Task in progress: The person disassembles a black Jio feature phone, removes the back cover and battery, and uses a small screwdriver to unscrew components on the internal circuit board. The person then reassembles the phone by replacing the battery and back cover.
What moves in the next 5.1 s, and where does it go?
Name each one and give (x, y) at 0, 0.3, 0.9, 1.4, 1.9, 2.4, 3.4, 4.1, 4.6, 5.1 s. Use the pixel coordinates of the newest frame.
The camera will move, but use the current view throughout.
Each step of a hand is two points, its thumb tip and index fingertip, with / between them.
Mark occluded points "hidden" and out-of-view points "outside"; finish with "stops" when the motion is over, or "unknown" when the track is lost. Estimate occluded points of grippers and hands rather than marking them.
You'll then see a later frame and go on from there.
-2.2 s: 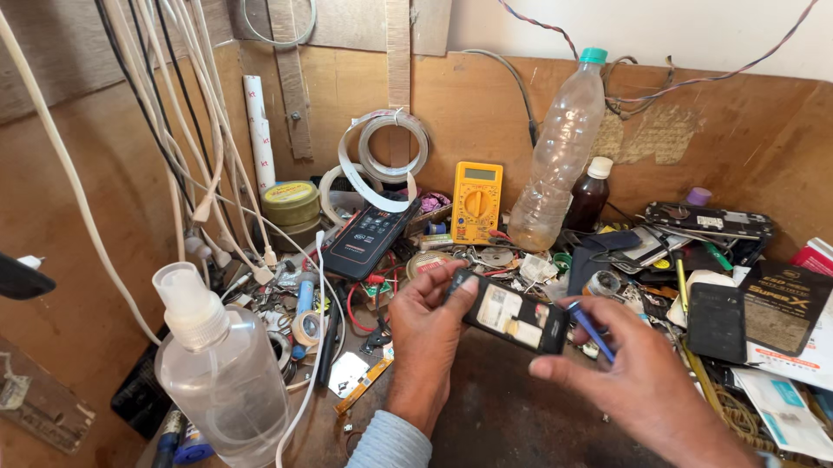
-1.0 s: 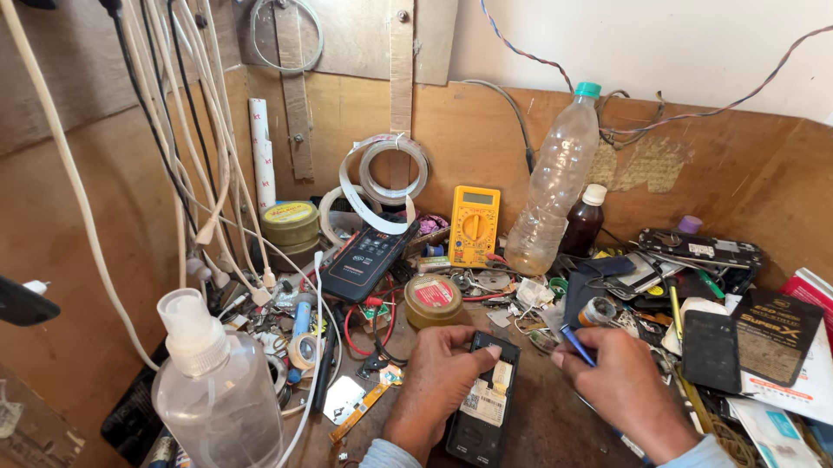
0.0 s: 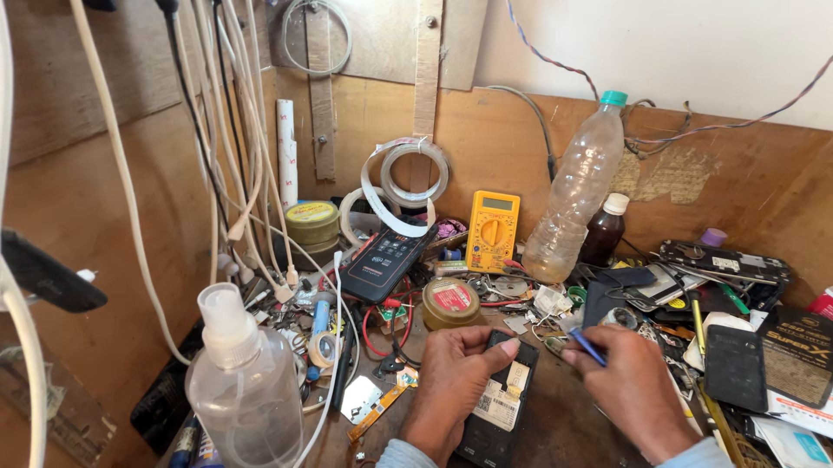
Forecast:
small blue screwdriver: (588, 348) (586, 355) (574, 343) (564, 315) (537, 321) (536, 322) (558, 306) (553, 313) (553, 315) (527, 303)
right hand: (563, 349)/(576, 341) (565, 360)/(576, 351) (569, 353)/(582, 344) (546, 320)/(542, 322) (519, 332)/(513, 330) (516, 337)/(511, 334) (562, 302)/(567, 280) (554, 311)/(562, 283) (556, 314)/(560, 286) (515, 306)/(524, 282)

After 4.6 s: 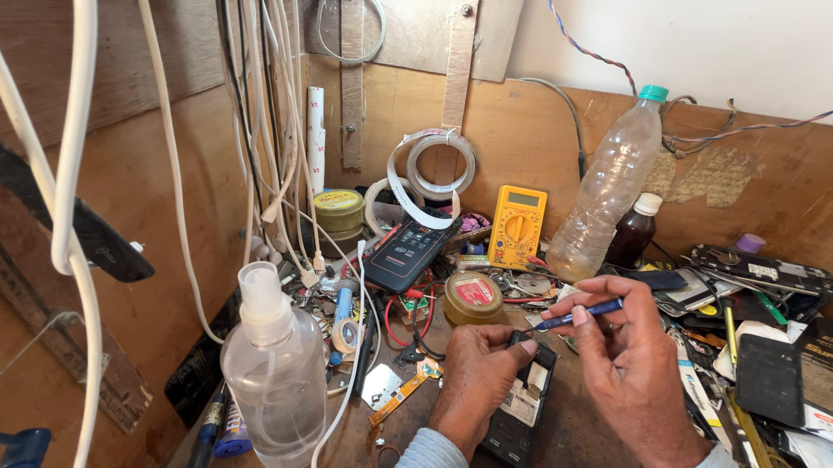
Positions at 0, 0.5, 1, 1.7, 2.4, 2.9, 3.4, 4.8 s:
black feature phone: (521, 402) (519, 400) (518, 401) (516, 401) (514, 401) (516, 402) (518, 400) (552, 409)
small blue screwdriver: (577, 315) (551, 301) (554, 299) (549, 299) (544, 298) (545, 294) (643, 266) (673, 381)
left hand: (535, 346)/(538, 343) (531, 347)/(532, 343) (531, 346)/(534, 345) (527, 348)/(532, 346) (525, 346)/(532, 345) (526, 348)/(527, 349) (538, 349)/(520, 334) (519, 348)/(510, 347)
right hand: (580, 314)/(586, 286) (538, 303)/(548, 280) (534, 293)/(565, 288) (531, 296)/(562, 284) (523, 299)/(553, 286) (526, 304)/(541, 279) (625, 263)/(635, 230) (633, 408)/(669, 384)

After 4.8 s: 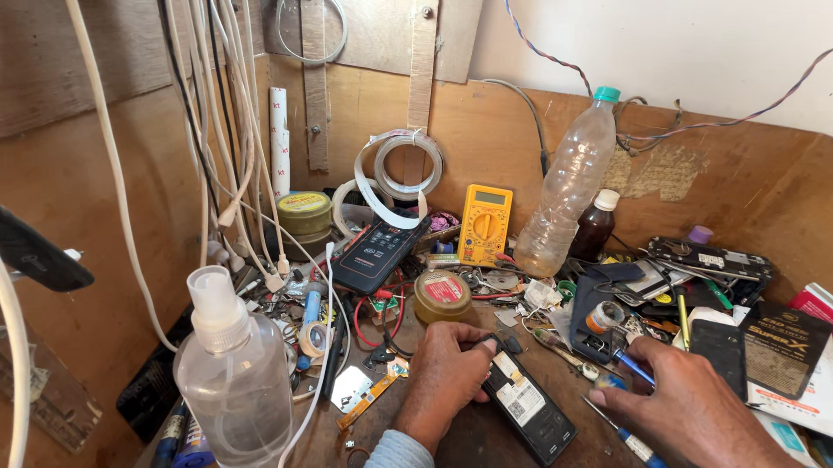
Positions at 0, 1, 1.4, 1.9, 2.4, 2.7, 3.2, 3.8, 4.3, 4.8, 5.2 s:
small blue screwdriver: (635, 368) (639, 307) (638, 308) (632, 315) (630, 324) (634, 310) (518, 299) (470, 244) (561, 226) (566, 313) (503, 294)
small glass jar with orange label: (603, 317) (603, 317) (601, 317) (599, 320) (597, 320) (592, 309) (496, 303) stops
small round yellow and blue jar lid: (609, 383) (614, 309) (614, 309) (610, 312) (608, 312) (604, 301) (499, 297) stops
right hand: (599, 396)/(632, 371) (608, 318)/(615, 296) (610, 320)/(615, 297) (599, 326)/(604, 304) (594, 329)/(605, 308) (598, 321)/(606, 296) (489, 318)/(490, 285) (467, 244)/(483, 238) (541, 232)/(552, 238) (532, 319)/(542, 317) (477, 309)/(494, 293)

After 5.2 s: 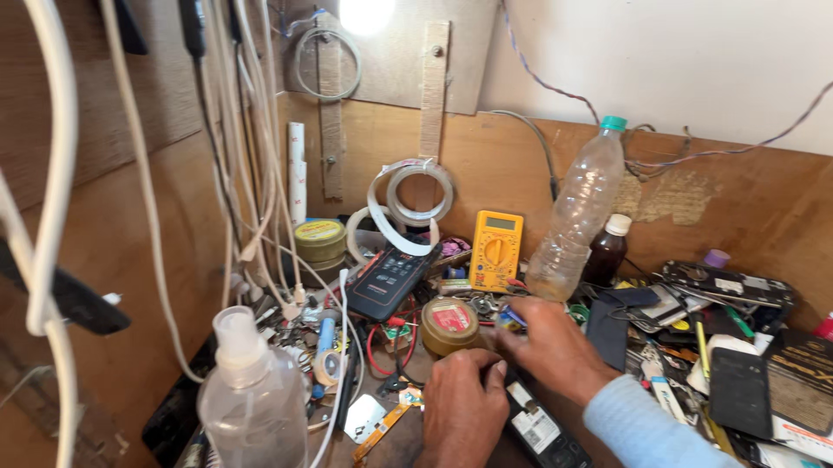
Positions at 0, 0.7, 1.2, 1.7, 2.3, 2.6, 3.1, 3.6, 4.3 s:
small blue screwdriver: (515, 317) (557, 332) (547, 343) (546, 337) (534, 339) (529, 344) (542, 338) (527, 351) (537, 341)
small glass jar with orange label: (505, 331) (506, 345) (509, 348) (511, 341) (507, 348) (510, 356) (512, 347) (512, 364) (510, 354)
small round yellow and blue jar lid: (508, 319) (513, 339) (516, 341) (519, 336) (512, 343) (520, 354) (518, 342) (525, 362) (517, 349)
left hand: (501, 367)/(497, 363) (509, 364)/(502, 325) (507, 365)/(509, 340) (511, 366)/(507, 324) (505, 362)/(499, 357) (528, 369)/(515, 353) (513, 361)/(511, 343) (539, 378)/(531, 350) (524, 366)/(502, 358)
right hand: (490, 332)/(506, 317) (511, 349)/(512, 326) (518, 355)/(515, 330) (516, 344)/(527, 328) (512, 355)/(524, 334) (524, 374)/(518, 330) (513, 352)/(530, 340) (534, 379)/(530, 348) (524, 363)/(525, 334)

